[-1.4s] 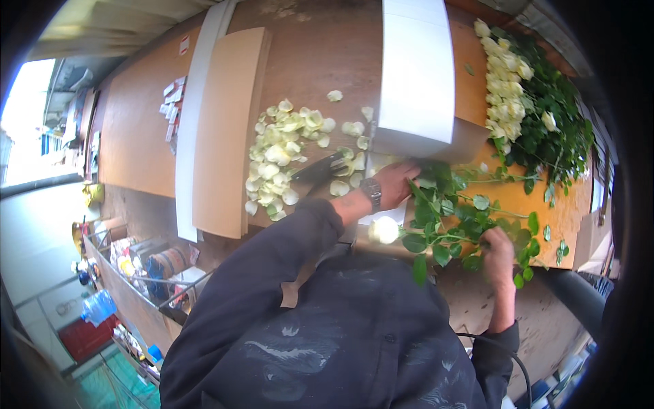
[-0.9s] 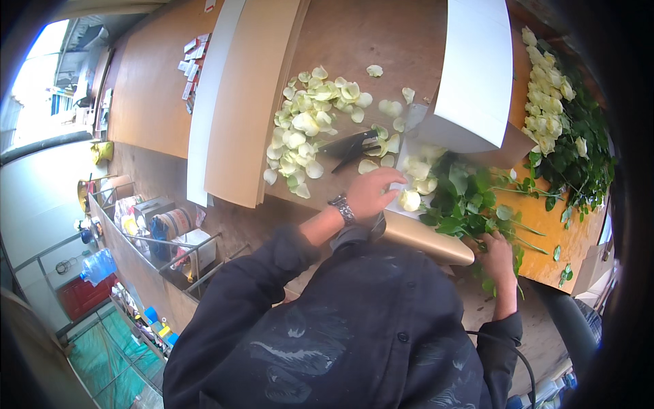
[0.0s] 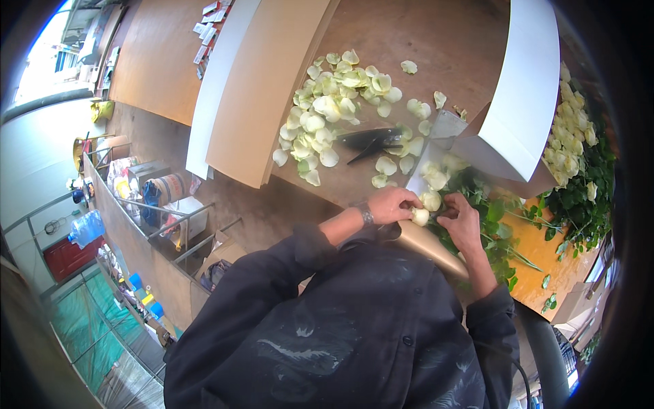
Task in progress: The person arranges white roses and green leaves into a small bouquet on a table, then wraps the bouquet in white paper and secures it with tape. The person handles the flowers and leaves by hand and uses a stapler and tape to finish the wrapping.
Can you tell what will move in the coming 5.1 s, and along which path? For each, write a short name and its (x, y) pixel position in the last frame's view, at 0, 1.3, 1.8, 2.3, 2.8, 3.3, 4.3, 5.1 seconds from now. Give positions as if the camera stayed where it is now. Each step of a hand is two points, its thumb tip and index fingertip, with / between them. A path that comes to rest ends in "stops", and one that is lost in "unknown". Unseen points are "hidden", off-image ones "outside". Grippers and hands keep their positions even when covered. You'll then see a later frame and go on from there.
left hand: (411, 218)/(417, 206) (415, 205)/(422, 198) (413, 204)/(421, 198) (409, 193)/(421, 186) (428, 169)/(436, 161) (433, 184)/(437, 169) (432, 188)/(437, 175) (433, 177)/(438, 160)
right hand: (441, 219)/(446, 200) (446, 217)/(446, 200) (451, 198)/(450, 187) (450, 199)/(444, 192) (448, 198)/(443, 193) (451, 194)/(448, 187) (459, 188)/(461, 177) (446, 202)/(443, 173)

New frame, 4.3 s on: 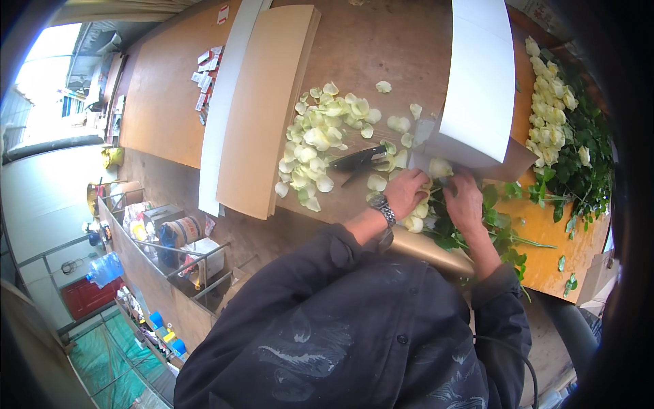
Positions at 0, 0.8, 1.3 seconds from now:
left hand: (424, 196)/(427, 183) (423, 185)/(425, 168) (419, 170)/(424, 165)
right hand: (451, 191)/(450, 179) (442, 206)/(433, 179) (429, 199)/(425, 183)

